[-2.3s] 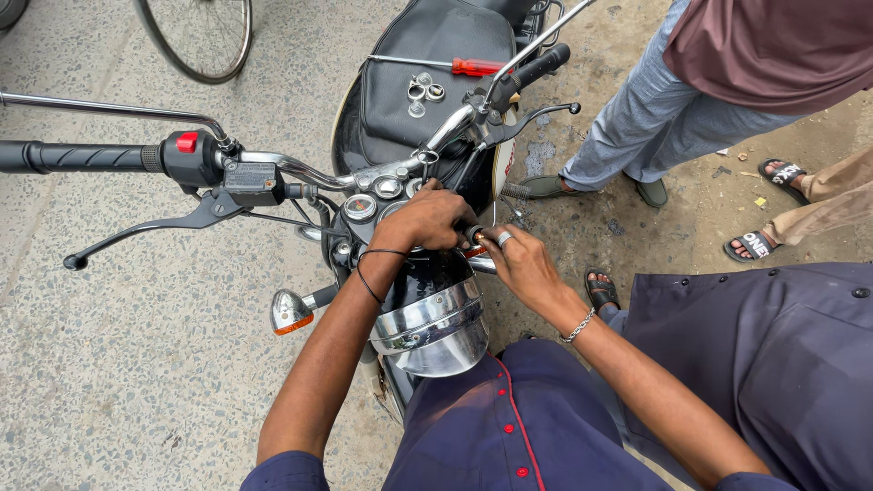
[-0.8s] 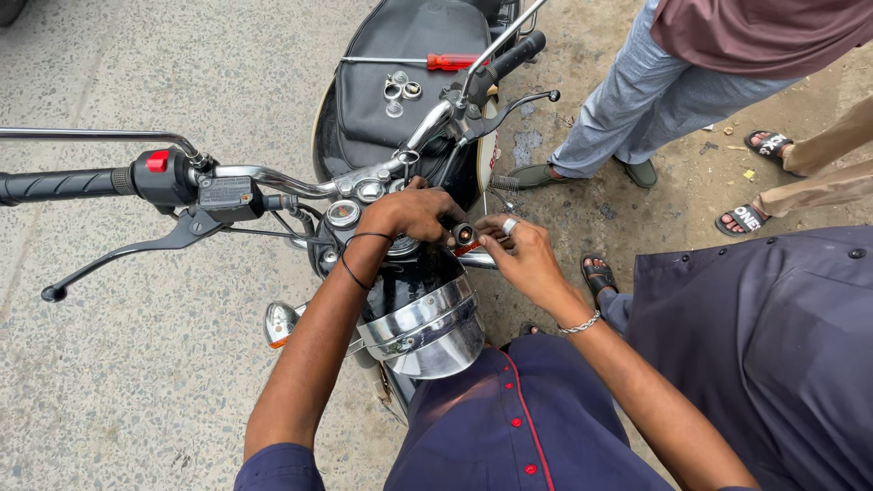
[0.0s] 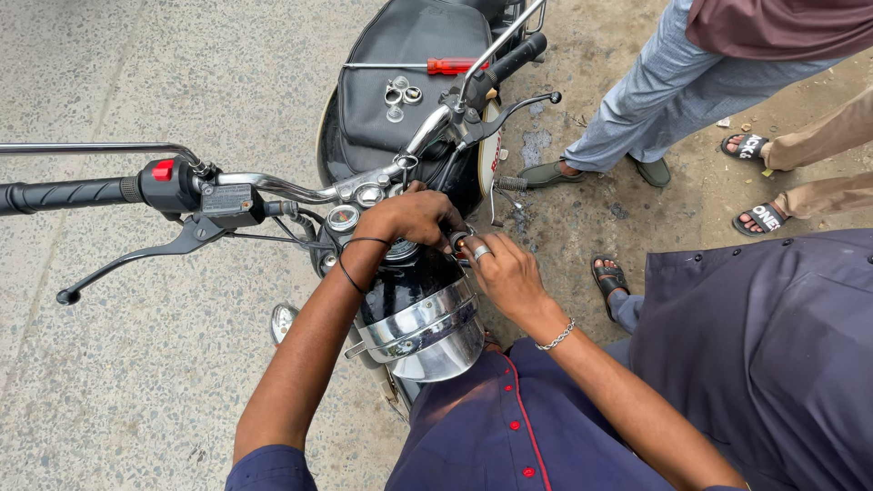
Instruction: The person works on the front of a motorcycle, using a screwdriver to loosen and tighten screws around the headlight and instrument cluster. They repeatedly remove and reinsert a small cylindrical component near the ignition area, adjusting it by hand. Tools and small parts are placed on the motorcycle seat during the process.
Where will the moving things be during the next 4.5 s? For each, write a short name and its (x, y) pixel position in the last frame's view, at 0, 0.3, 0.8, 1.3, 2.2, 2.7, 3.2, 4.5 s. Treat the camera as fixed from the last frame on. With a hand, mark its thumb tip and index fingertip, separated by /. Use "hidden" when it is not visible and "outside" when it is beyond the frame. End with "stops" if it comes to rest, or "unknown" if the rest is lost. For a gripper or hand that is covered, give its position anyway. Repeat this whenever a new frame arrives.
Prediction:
small white LED bulb: hidden hidden hidden hidden hidden hidden (471, 85) (465, 488)
left hand: (444, 256)/(457, 239) (449, 256)/(455, 240) (456, 255)/(460, 238) (433, 169)/(437, 162) (408, 91)/(411, 93) (417, 87)/(410, 80) (471, 85)/(486, 69) (423, 462)/(434, 459)
right hand: (468, 255)/(471, 243) (473, 252)/(472, 234) (474, 248)/(477, 242) (549, 270)/(542, 276) (582, 334)/(574, 340) (582, 335)/(571, 341) (565, 317)/(557, 322) outside/(466, 479)

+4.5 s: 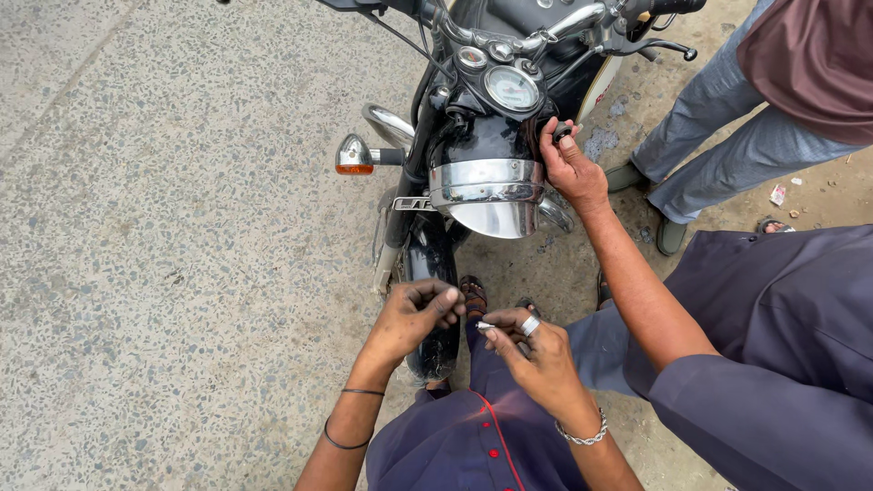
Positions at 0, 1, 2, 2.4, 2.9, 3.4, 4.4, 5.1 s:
small white LED bulb: (484, 325) (489, 175) (477, 140) stops
left hand: (452, 293)/(458, 300) (464, 118)/(467, 124) (468, 127)/(474, 138) (471, 127)/(480, 135) (470, 127)/(477, 136) (470, 126)/(477, 139) (463, 131)/(463, 144) (464, 131)/(468, 140)
right hand: (489, 333)/(488, 319) (486, 170)/(490, 162) (465, 140)/(474, 138) (467, 136)/(474, 131) (467, 137)/(474, 131) (467, 131)/(472, 128) (463, 132)/(474, 121) (462, 134)/(468, 138)

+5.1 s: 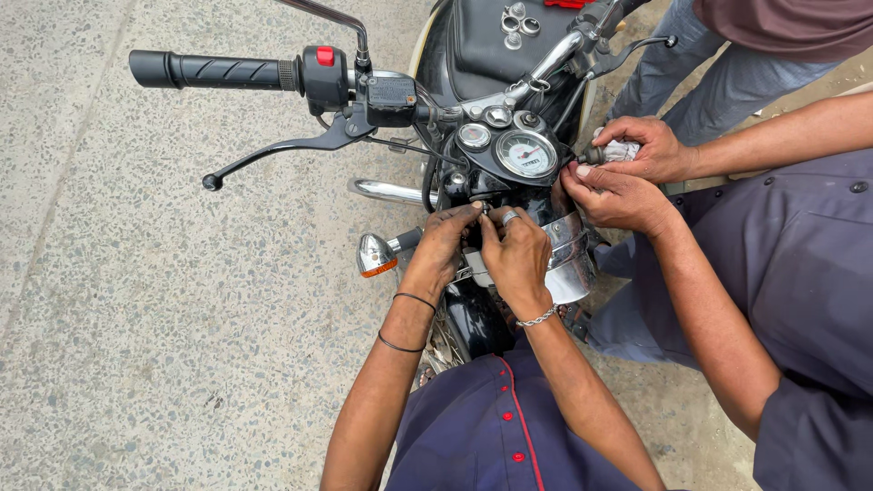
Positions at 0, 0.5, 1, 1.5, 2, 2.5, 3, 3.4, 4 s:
black rubber bulb socket: (591, 155) (591, 155) (591, 155) (591, 155) (574, 160) (569, 166) (564, 173) stops
left hand: (477, 206)/(483, 213) (472, 204)/(478, 210) (466, 203)/(468, 208) (476, 200)/(467, 205) (571, 155)/(562, 147) (568, 188)/(561, 161) (549, 168)/(558, 163) (554, 165)/(560, 163) (560, 180)/(564, 162)
right hand: (484, 219)/(491, 219) (480, 217)/(490, 217) (592, 227)/(574, 252) (657, 250)/(653, 241) (650, 243)/(648, 235) (669, 200)/(672, 193) (697, 213)/(701, 217) (699, 236)/(701, 229) (563, 193)/(573, 176)

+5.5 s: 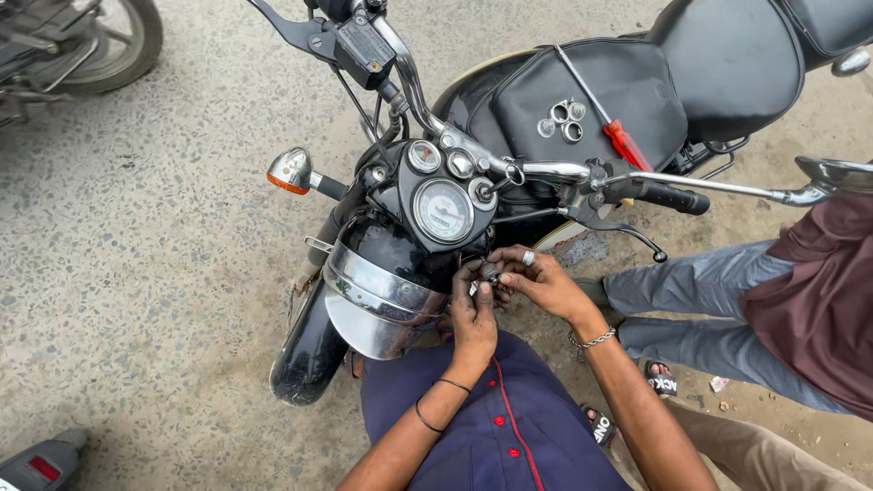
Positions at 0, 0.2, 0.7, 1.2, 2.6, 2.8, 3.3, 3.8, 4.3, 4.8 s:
black rubber bulb socket: (490, 273) (487, 269) (484, 266) (485, 259) stops
small white LED bulb: (473, 288) (473, 280) (489, 273) (495, 266) (486, 263) (488, 261) (492, 258) (486, 270) (486, 267) (491, 261)
left hand: (486, 280)/(485, 261) (483, 278)/(483, 259) (478, 271)/(481, 255) (471, 263)/(484, 258) (473, 257)/(463, 243) (472, 257)/(470, 248) (470, 250)/(478, 252) stops
right hand: (503, 279)/(494, 260) (501, 272)/(491, 253) (498, 268)/(489, 253) (495, 256)/(491, 249) (489, 266)/(494, 252) (490, 266)/(495, 257) (496, 264)/(498, 254) (488, 271)/(494, 268) (489, 271)/(493, 266) (494, 261)/(488, 280)

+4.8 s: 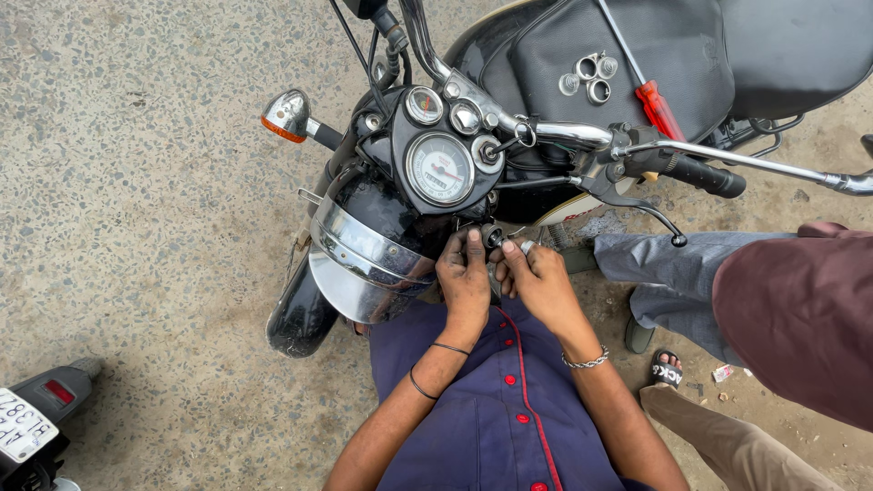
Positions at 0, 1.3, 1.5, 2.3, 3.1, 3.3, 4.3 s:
right hand: (505, 243)/(496, 263) (496, 254)/(505, 240) (498, 248)/(507, 237) (504, 252)/(508, 233) (507, 251)/(510, 239) stops

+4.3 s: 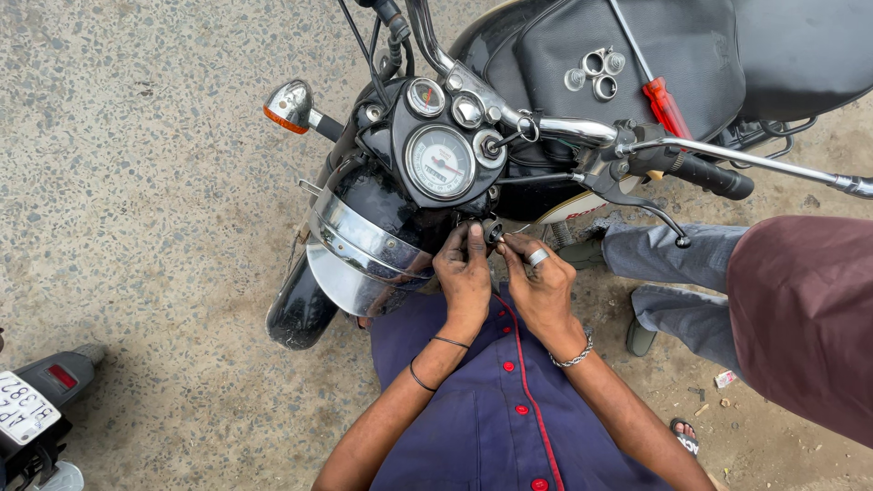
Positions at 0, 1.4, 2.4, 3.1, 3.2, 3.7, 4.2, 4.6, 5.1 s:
clear plastic lens cap: (614, 63) (614, 63) (614, 63) (614, 63) (614, 63) (612, 65) (598, 99) (583, 133) (560, 187)
small white LED bulb: (499, 239) (500, 241) (483, 244) (480, 240) (483, 239) stops
left hand: (478, 227)/(487, 227) (477, 226)/(486, 230) (480, 242)/(464, 218) (471, 235)/(478, 227) (465, 237)/(477, 228) (449, 233)/(482, 238) (463, 230)/(478, 233) (463, 226)/(477, 232) (465, 227)/(474, 224)
right hand: (504, 249)/(507, 239) (505, 252)/(516, 235) (498, 244)/(490, 221) (663, 44)/(652, 32) (641, 44)/(630, 38) (618, 63)/(615, 57) (619, 66)/(637, 44) (625, 44)/(636, 25) (559, 204)/(562, 167)

